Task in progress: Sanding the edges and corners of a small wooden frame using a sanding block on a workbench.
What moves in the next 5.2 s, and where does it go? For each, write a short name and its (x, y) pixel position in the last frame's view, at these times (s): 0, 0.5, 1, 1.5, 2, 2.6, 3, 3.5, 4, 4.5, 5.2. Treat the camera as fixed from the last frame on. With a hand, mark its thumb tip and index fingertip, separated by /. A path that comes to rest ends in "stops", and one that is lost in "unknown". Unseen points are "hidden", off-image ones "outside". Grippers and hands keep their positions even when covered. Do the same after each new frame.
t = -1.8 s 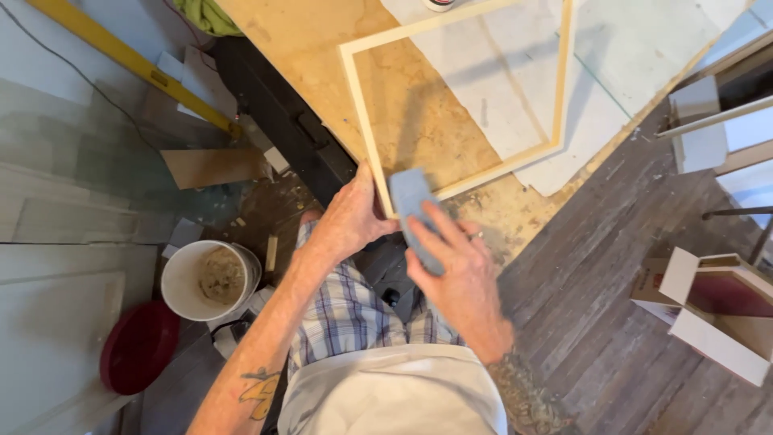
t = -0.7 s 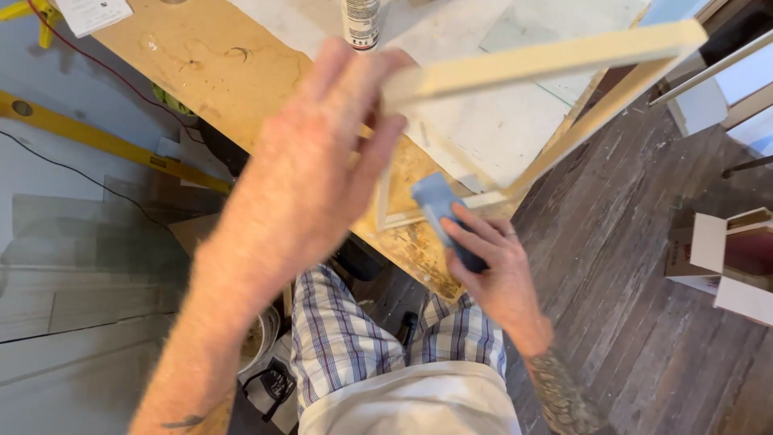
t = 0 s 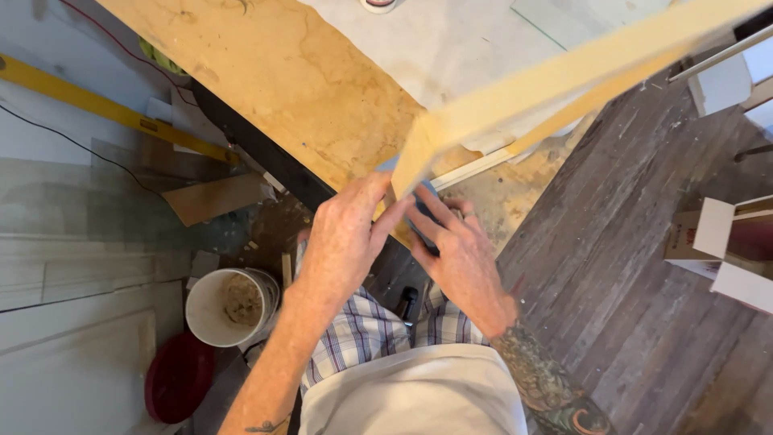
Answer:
light wooden rectangular frame: (531, 103) (526, 106) (531, 110) (542, 105) (537, 114) (527, 115) (524, 109) (516, 103) (537, 95) (288, 39) (224, 72)
long blue sanding block: (420, 211) (453, 214) (460, 224) (449, 218) (506, 185) (493, 190) (508, 206) (466, 207) (498, 182) (534, 322) (535, 196)
left hand: (409, 204)/(403, 185) (410, 202)/(402, 184) (409, 199)/(398, 184) (411, 205)/(398, 189) (415, 203)/(397, 193) (411, 206)/(392, 195) (410, 206)/(391, 197) (409, 206)/(390, 201) (413, 207)/(389, 205) (326, 194)/(326, 184) (240, 224)/(231, 218)
right hand: (416, 234)/(404, 211) (439, 233)/(428, 205) (449, 242)/(436, 212) (455, 236)/(442, 209) (500, 213)/(491, 188) (495, 214)/(484, 188) (504, 222)/(493, 195) (474, 229)/(462, 205) (488, 220)/(475, 194) (545, 345)/(529, 313) (541, 209)/(506, 164)

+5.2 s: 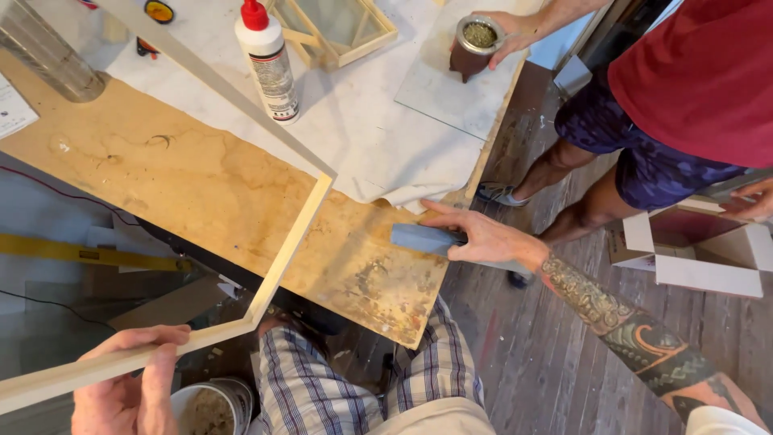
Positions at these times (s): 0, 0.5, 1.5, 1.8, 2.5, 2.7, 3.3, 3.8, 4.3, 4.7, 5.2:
light wooden rectangular frame: (133, 211) (167, 179) (283, 168) (280, 167) (278, 174) (278, 170) (279, 176) (275, 176) (278, 177) (280, 174) (395, 203)
long blue sanding block: (444, 244) (501, 276) (398, 237) (395, 242) (400, 251) (372, 256) (355, 281) (363, 300) (370, 289) (433, 282) (383, 305)
left hand: (163, 339)/(155, 335) (219, 310)/(222, 303) (272, 253)/(268, 244) (273, 254)/(267, 246) (270, 255)/(264, 247) (273, 257)/(269, 249) (272, 260)/(265, 254) (274, 260)/(265, 254) (274, 260)/(267, 252) (268, 264)/(264, 248) (408, 214)/(382, 212)
right hand: (451, 254)/(416, 223) (495, 284)/(467, 246) (401, 256)/(385, 232) (402, 263)/(385, 240) (407, 269)/(389, 249) (391, 277)/(371, 259) (359, 304)/(344, 284) (354, 320)/(345, 296) (360, 314)/(350, 290) (423, 282)/(416, 255) (370, 317)/(360, 295)

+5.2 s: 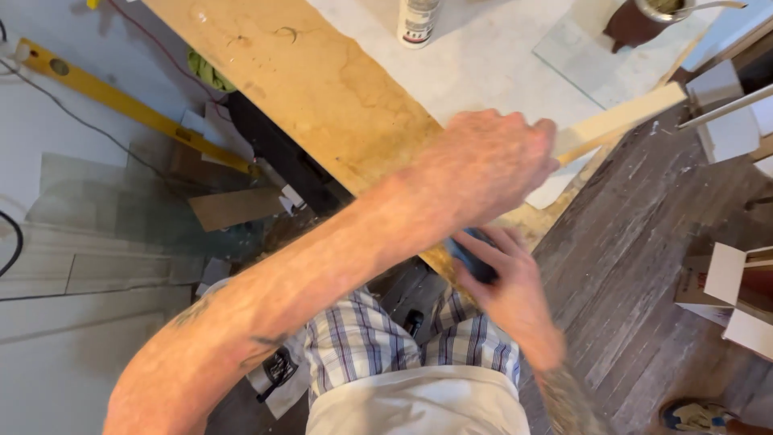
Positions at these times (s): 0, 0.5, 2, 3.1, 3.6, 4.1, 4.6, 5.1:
light wooden rectangular frame: (543, 151) (511, 174) (519, 135) (521, 141) (520, 135) (522, 133) (515, 137) (503, 137)
long blue sanding block: (473, 256) (426, 229) (433, 242) (433, 235) (423, 224) (480, 212) (437, 238) (495, 192)
left hand: (557, 166)/(522, 158) (397, 263)/(378, 199) (376, 224)/(374, 204) (395, 217)/(389, 206) (398, 218)/(387, 213) (396, 219)/(384, 213) (395, 218)/(385, 210) (397, 223)/(392, 208)
right hand: (457, 263)/(454, 239) (425, 254)/(418, 231) (429, 262)/(423, 237) (425, 250)/(417, 224) (423, 244)/(414, 216) (459, 236)/(452, 211) (438, 249)/(422, 222) (485, 211)/(478, 186)

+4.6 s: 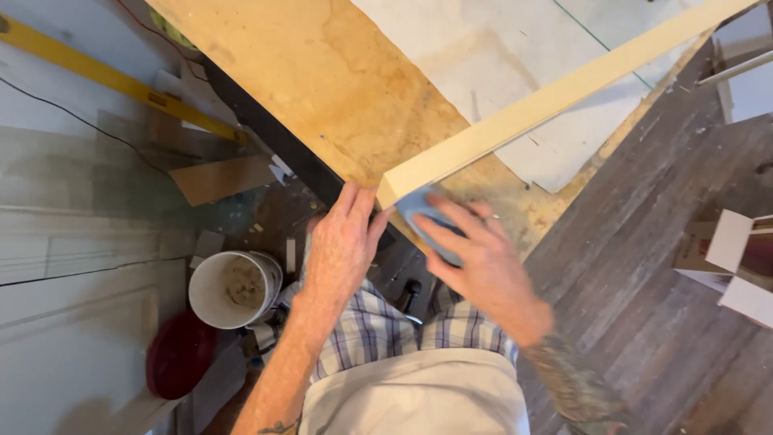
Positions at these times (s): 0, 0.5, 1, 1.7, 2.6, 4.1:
light wooden rectangular frame: (531, 115) (515, 112) (511, 117) (512, 124) (497, 132) (492, 125)
long blue sanding block: (437, 230) (504, 177) (485, 198) (550, 165) (533, 176) (531, 167)
right hand: (438, 241)/(420, 213) (492, 199)/(484, 172) (485, 221)/(469, 195) (528, 202)/(521, 176) (530, 194)/(523, 164) (532, 188)/(523, 158)

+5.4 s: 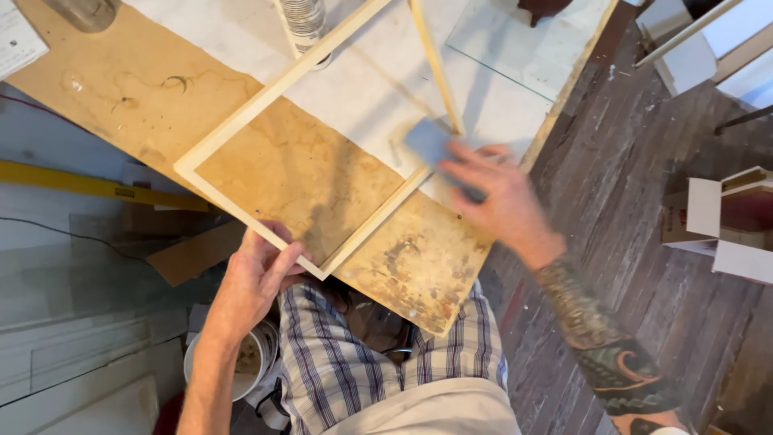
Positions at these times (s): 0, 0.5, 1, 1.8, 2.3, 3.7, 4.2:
light wooden rectangular frame: (338, 139) (334, 135) (332, 133) (327, 131) (329, 136) hidden (379, 169)
long blue sanding block: (452, 166) (414, 229) (385, 233) (372, 271) (358, 293) (399, 264) (360, 273)
right hand: (452, 195)/(438, 172) (422, 250)/(402, 232) (387, 255)/(372, 233) (355, 294)/(347, 268) (343, 301)/(335, 275) (385, 270)/(376, 250) (371, 295)/(358, 270)

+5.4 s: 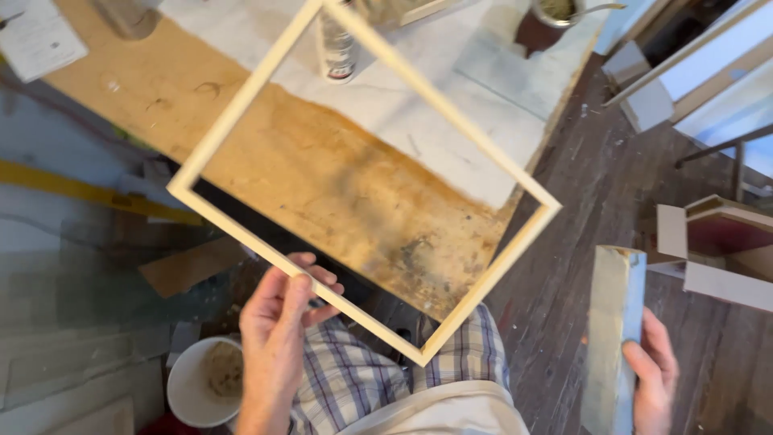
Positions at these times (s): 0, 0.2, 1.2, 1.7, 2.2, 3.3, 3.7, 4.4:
light wooden rectangular frame: (365, 187) (396, 200) (409, 228) (404, 230) (408, 221) (414, 222) (424, 222) (407, 220)
long blue sanding block: (614, 338) (596, 326) (517, 413) (523, 414) (489, 357) (480, 331) (511, 254) (483, 303)
left hand: (303, 280)/(315, 259) (347, 267)/(358, 262) (369, 284)/(364, 309) (420, 331)/(449, 321) (424, 320)/(444, 310) (454, 336)/(481, 280) (456, 338)/(484, 281) (445, 333)/(482, 277)
right hand: (628, 344)/(629, 305) (614, 312)/(607, 281) (532, 409)/(532, 374) (541, 411)/(537, 373) (500, 354)/(510, 325) (486, 314)/(503, 287) (513, 253)/(532, 230) (487, 291)/(509, 267)

